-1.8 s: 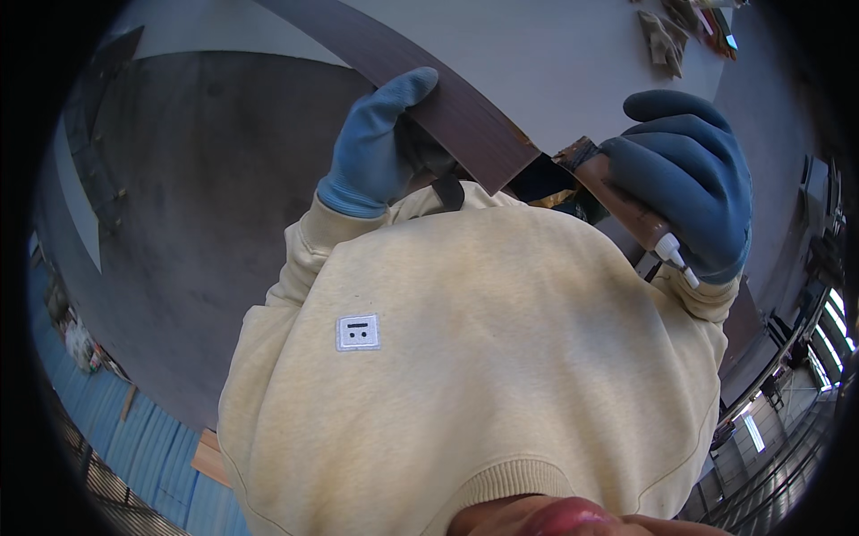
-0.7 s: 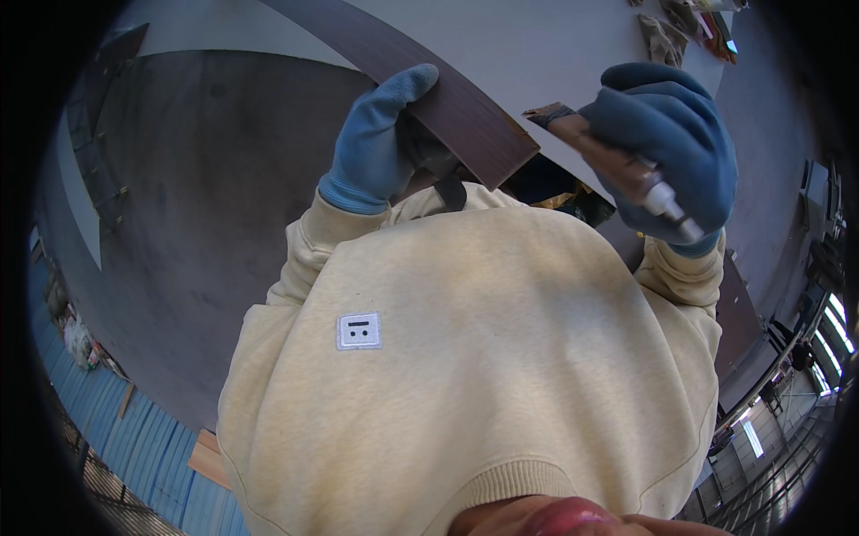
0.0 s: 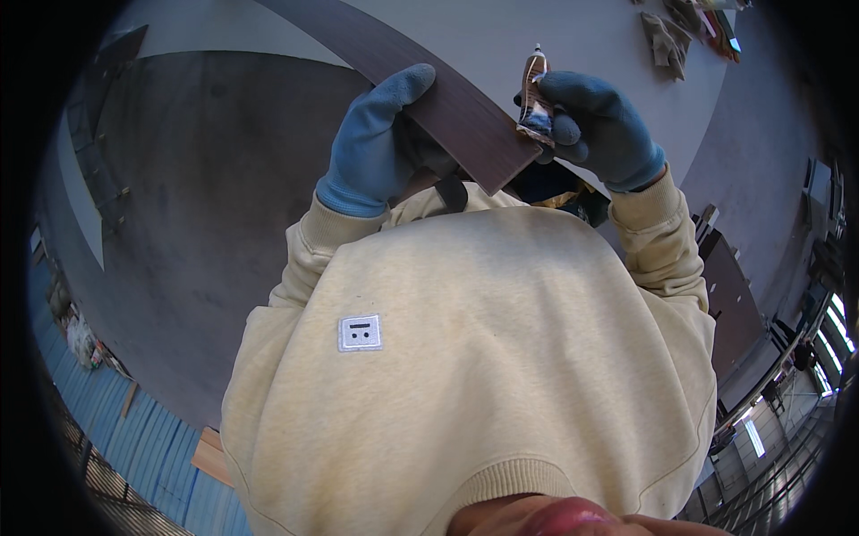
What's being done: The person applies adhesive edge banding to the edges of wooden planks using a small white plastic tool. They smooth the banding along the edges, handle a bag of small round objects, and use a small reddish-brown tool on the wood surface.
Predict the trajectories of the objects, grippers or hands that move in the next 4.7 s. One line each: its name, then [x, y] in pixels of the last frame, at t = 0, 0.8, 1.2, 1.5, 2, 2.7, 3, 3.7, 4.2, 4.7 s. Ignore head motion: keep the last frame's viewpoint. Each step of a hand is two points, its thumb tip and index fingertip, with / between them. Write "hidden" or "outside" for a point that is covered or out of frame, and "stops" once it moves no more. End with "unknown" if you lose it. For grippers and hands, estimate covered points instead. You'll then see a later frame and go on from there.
long dark brown wooden plank: [409, 78] [410, 77] [411, 73] [415, 69] [419, 63] [431, 47] [436, 27] [449, 29] [437, 37] [411, 45]
brown filler tube with white nozzle: [536, 100] [569, 81] [586, 77] [594, 78] [622, 160] [710, 124] [678, 118] [646, 126] [627, 137] [613, 156]
left hand: [414, 77]/[444, 76] [419, 69]/[447, 70] [428, 64]/[456, 67] [435, 61]/[462, 65] [447, 51]/[475, 63] [477, 36]/[498, 44] [513, 19]/[528, 34] [544, 50]/[546, 57] [528, 81]/[525, 79] [505, 105]/[500, 103]
right hand: [569, 110]/[529, 91] [582, 77]/[555, 64] [613, 74]/[569, 62] [615, 81]/[577, 61] [599, 155]/[611, 120] [699, 141]/[701, 101] [689, 122]/[668, 107] [656, 129]/[646, 129] [635, 138]/[623, 134] [619, 156]/[610, 153]

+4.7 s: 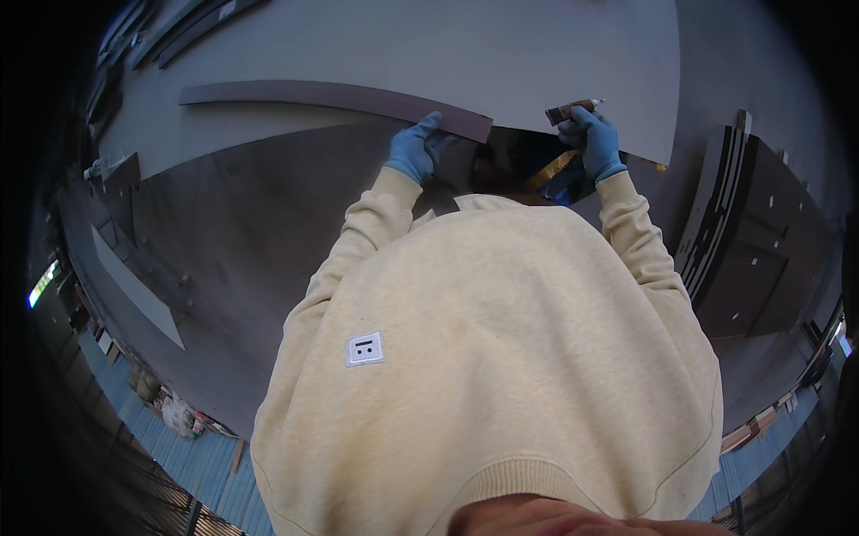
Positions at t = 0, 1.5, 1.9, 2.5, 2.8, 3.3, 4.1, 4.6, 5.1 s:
long dark brown wooden plank: [342, 96] [344, 90] [308, 87] stops
brown filler tube with white nozzle: [572, 110] [542, 78] [546, 78] outside outside hidden hidden hidden outside
left hand: [436, 113]/[436, 112] [447, 109]/[439, 117] [453, 116]/[452, 123] [381, 13]/[378, 7] outside outside unknown
right hand: [577, 108]/[568, 109] [536, 81]/[540, 82] [547, 73]/[542, 75] outside outside outside outside stops

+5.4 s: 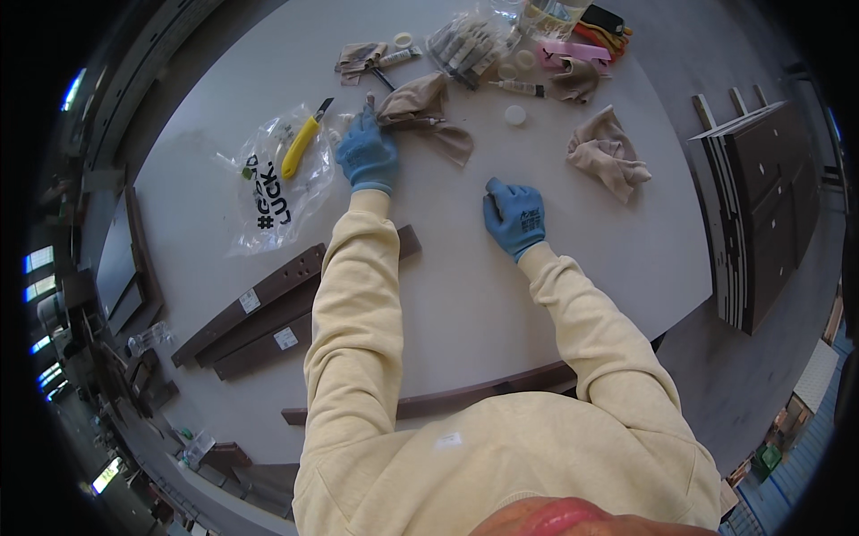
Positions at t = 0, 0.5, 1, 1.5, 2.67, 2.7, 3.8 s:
clear plastic bag with black lettering: [274, 184] [274, 184] [291, 164] [314, 146] [690, 245] [697, 254] [580, 220]
crumpled beige rag: [423, 110] [406, 117] stops
small reddish-brown flat tool: [411, 121] [393, 134] [373, 148] stops
left hand: [386, 131]/[373, 100] [379, 120]/[335, 105] [342, 147]/[303, 139] [305, 111]/[311, 112] [640, 278]/[628, 248] [655, 286]/[639, 256] [554, 209]/[549, 189]
right hand: [488, 197]/[490, 192] [491, 197]/[492, 189] [492, 194]/[491, 185] [491, 194]/[491, 186] [678, 234]/[685, 212] [691, 244]/[699, 220] [596, 86]/[590, 70]

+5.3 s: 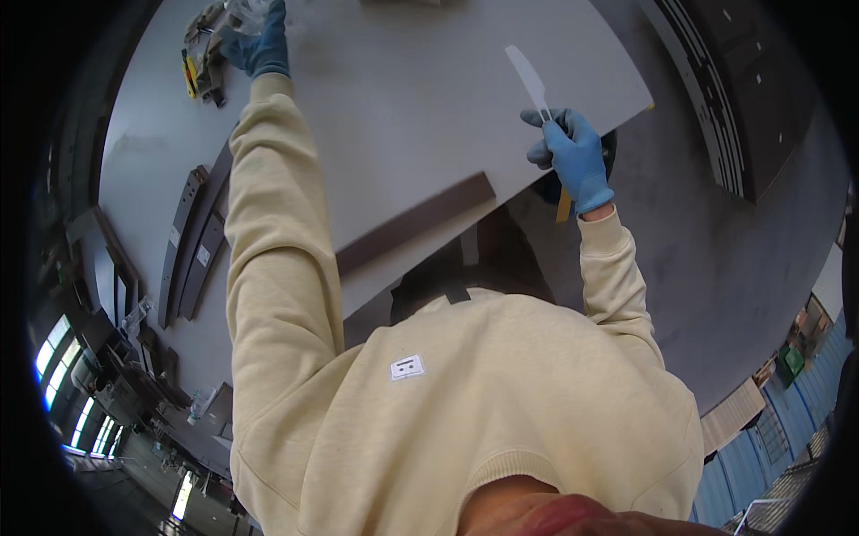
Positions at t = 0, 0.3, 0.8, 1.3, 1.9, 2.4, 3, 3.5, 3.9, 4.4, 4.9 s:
long dark brown wooden plank: [360, 252] [360, 252] [360, 252] [360, 252] [360, 252] [367, 255] [357, 265] [351, 277] stops
clear plastic bag with black lettering: [251, 16] [254, 48] hidden hidden hidden hidden hidden hidden hidden hidden hidden
white plastic spatula: [532, 84] [530, 172] [497, 186] [489, 183] [522, 179] [482, 196] [498, 186] [468, 210] [456, 186] [460, 211] [472, 199]
left hand: [287, 9]/[242, 20] [383, 139]/[325, 109] [441, 221]/[422, 183] [444, 221]/[425, 182] [443, 219]/[425, 185] [444, 226]/[427, 193] [423, 242]/[415, 211] [432, 252]/[411, 222] stops
right hand: [548, 123]/[537, 124] [540, 210]/[536, 181] [503, 217]/[507, 196] [496, 214]/[498, 193] [524, 202]/[523, 193] [493, 209]/[492, 228] [518, 194]/[509, 188] [476, 199]/[492, 190] [473, 185]/[473, 177] [490, 203]/[487, 199] [505, 191]/[494, 184]

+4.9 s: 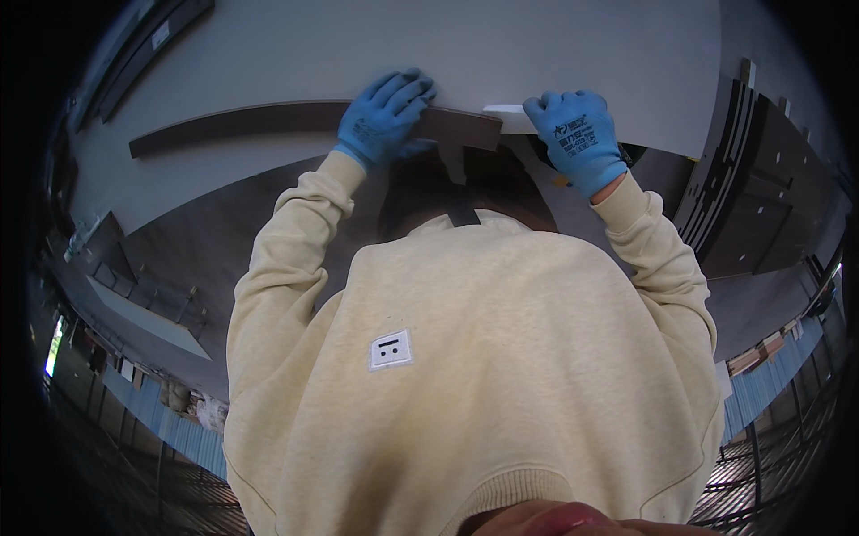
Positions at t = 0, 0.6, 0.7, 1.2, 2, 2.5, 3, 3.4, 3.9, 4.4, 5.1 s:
long dark brown wooden plank: [317, 117] [305, 116] [301, 116] [304, 118] [334, 114] [334, 108] [350, 107] [364, 105] [364, 105] [367, 102] [367, 94]
white plastic spatula: [507, 110] [487, 114] [493, 114] [583, 141] [522, 129] [521, 112] [562, 97] [566, 97] [558, 105] [558, 106] [554, 99]
left hand: [431, 135]/[434, 89] [431, 136]/[435, 90] [431, 136]/[435, 90] [434, 136]/[432, 92] [431, 135]/[429, 88] [432, 125]/[427, 85] [437, 134]/[436, 83] [449, 138]/[446, 81] [449, 140]/[444, 83] [453, 136]/[446, 82] [456, 128]/[446, 76]
right hand: [546, 124]/[540, 111] [504, 140]/[514, 140] [507, 142]/[514, 143] [597, 166]/[610, 162] [540, 146]/[531, 148] [538, 127]/[535, 113] [562, 120]/[559, 95] [589, 113]/[583, 95] [585, 119]/[579, 102] [583, 120]/[579, 102] [599, 114]/[598, 101]

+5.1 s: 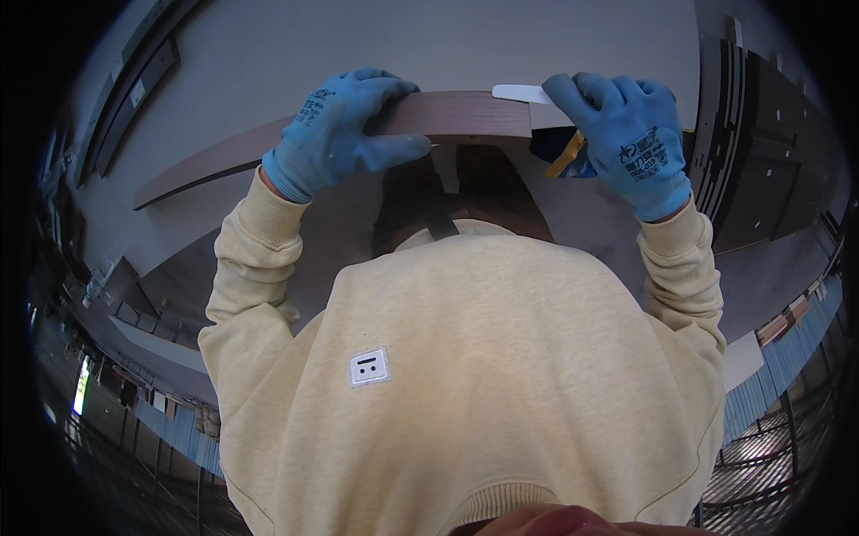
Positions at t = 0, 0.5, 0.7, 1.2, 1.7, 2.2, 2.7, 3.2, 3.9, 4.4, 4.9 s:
long dark brown wooden plank: [330, 126] [329, 119] [329, 119] [328, 119] [327, 121] [330, 121] [331, 117] [331, 123] [331, 120] [352, 130] [397, 143]
white plastic spatula: [523, 94] [522, 87] [521, 87] [518, 89] [634, 101] [565, 76] [542, 70] [532, 76] [607, 82] [578, 83] [549, 118]
left hand: [424, 144]/[407, 91] [423, 137]/[407, 84] [422, 136]/[406, 84] [420, 137]/[404, 82] [419, 135]/[405, 81] [422, 134]/[405, 75] [424, 130]/[404, 71] [421, 135]/[406, 77] [421, 132]/[409, 78] [442, 149]/[430, 95] [457, 175]/[456, 119]
right hand: [575, 101]/[570, 88] [578, 117]/[563, 80] [570, 92]/[568, 81] [572, 98]/[565, 83] [644, 116]/[638, 89] [604, 102]/[582, 72] [575, 88]/[565, 67] [563, 77]/[550, 60] [630, 94]/[615, 70] [597, 101]/[574, 95] [554, 148]/[538, 112]

